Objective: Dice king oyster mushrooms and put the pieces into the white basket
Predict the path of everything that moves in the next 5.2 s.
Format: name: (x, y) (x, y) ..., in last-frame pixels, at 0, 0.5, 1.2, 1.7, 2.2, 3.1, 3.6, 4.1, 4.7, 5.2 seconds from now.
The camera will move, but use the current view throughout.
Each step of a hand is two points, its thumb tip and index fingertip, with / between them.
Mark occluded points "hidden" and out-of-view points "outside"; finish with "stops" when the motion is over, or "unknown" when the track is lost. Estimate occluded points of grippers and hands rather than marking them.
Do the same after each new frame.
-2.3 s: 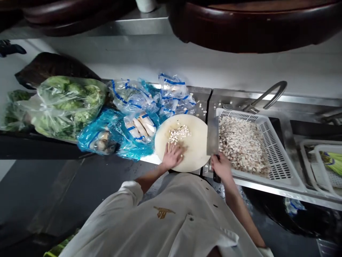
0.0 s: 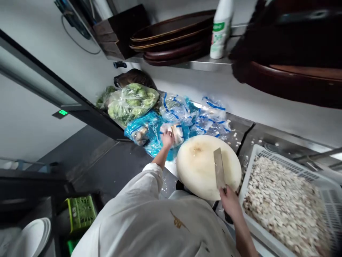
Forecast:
steel cleaver with black handle: (220, 172) (217, 166) (216, 166) (215, 178) (204, 168) (200, 164) (200, 159) (199, 164) (197, 160) (196, 161)
king oyster mushroom: (168, 133) (180, 143) (200, 160) (201, 163) (195, 163) stops
right hand: (222, 186)/(223, 192) (215, 179)/(213, 183) (218, 184)/(217, 185) (219, 194)/(219, 201) (210, 189)/(212, 196) (205, 177)/(207, 186) (201, 173)/(203, 176) (203, 179)/(204, 185) (200, 174)/(202, 176) (200, 175)/(200, 178)

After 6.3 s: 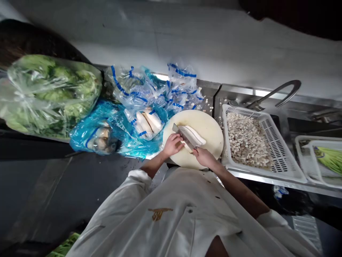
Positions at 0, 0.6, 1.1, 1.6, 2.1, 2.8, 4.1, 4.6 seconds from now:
steel cleaver with black handle: (185, 138) (214, 134) (214, 138) (200, 132) (196, 133) (195, 131) (189, 136) (187, 137)
left hand: (185, 144)/(184, 140) (185, 143)/(194, 134) (184, 141)/(193, 137) (195, 143)/(197, 138) (195, 144)/(196, 138) (191, 143)/(193, 137) (185, 143)/(187, 139) (184, 142)/(186, 139)
right hand: (193, 150)/(194, 153) (218, 150)/(217, 150) (219, 154)/(217, 154) (209, 143)/(208, 145) (204, 141)/(205, 145) (203, 140)/(203, 143) (196, 145)/(197, 149) (196, 147)/(197, 151)

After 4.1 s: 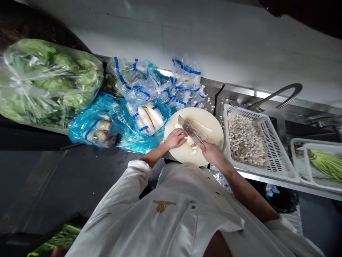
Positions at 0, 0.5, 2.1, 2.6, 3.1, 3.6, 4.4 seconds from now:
steel cleaver with black handle: (191, 133) (189, 134) (213, 130) (215, 139) (218, 133) (209, 124) (199, 124)
king oyster mushroom: (192, 138) (193, 134) (194, 132) (196, 128) (194, 129) (193, 129) (192, 132)
left hand: (187, 140)/(188, 136) (185, 139)/(187, 136) (188, 132)/(180, 129) (201, 134)/(197, 121) (197, 136)/(196, 122) (198, 136)/(194, 122) (194, 139)/(191, 124)
right hand: (197, 143)/(198, 146) (197, 144)/(197, 148) (216, 146)/(213, 144) (217, 149)/(217, 151) (222, 143)/(220, 147) (215, 135)/(213, 137) (209, 136)/(208, 139)

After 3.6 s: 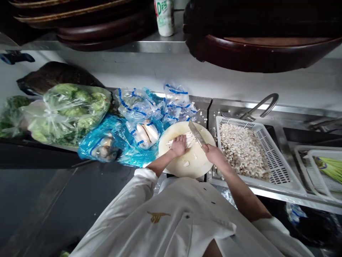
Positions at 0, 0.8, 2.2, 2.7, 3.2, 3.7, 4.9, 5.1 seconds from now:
steel cleaver with black handle: (198, 136) (189, 137) (184, 139) (185, 140) (179, 140) (199, 130) (184, 147) (179, 142)
left hand: (189, 148)/(185, 136) (186, 151)/(183, 137) (182, 153)/(184, 146) (180, 152)/(182, 146) (179, 152)/(181, 146) (183, 140)/(182, 138) (178, 150)/(177, 145) (177, 150)/(178, 146)
right hand: (204, 146)/(204, 149) (198, 148)/(199, 150) (192, 149)/(193, 151) (188, 150)/(191, 152) (186, 151)/(188, 154) (200, 143)/(202, 151) (189, 158)/(190, 162) (185, 153)/(186, 157)

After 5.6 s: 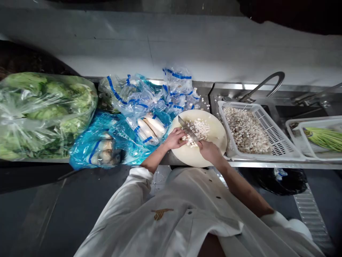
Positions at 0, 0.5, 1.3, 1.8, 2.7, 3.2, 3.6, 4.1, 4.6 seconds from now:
steel cleaver with black handle: (189, 132) (184, 133) (185, 137) (221, 129) (221, 156) (286, 143) (251, 135) (212, 125) (213, 143)
king oyster mushroom: (195, 133) (193, 133) (196, 132) (196, 133) (207, 129) (207, 130) (207, 130) (195, 130) (196, 133)
left hand: (188, 143)/(188, 137) (183, 143)/(185, 140) (180, 142)/(181, 141) (194, 152)/(196, 136) (214, 136)/(213, 131) (261, 123)/(260, 122) (255, 140)/(256, 138) (193, 143)/(184, 128) (207, 141)/(205, 131)
right hand: (196, 144)/(198, 146) (195, 147)/(196, 149) (194, 149)/(194, 152) (226, 143)/(225, 146) (222, 159)/(225, 163) (284, 154)/(283, 156) unknown

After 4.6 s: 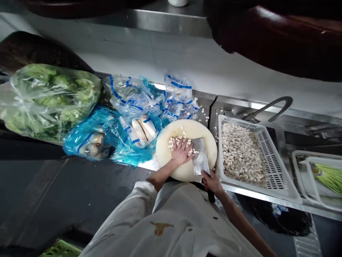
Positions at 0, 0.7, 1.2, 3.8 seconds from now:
steel cleaver with black handle: (200, 158) (269, 175) (241, 162) (192, 163)
king oyster mushroom: (182, 145) (264, 149) (188, 145) hidden
left hand: (194, 154)/(194, 144) (253, 144)/(253, 141) (211, 168)/(211, 161) unknown
right hand: (199, 170)/(203, 176) (263, 189)/(263, 192) (236, 181)/(233, 186) (203, 174)/(206, 177)

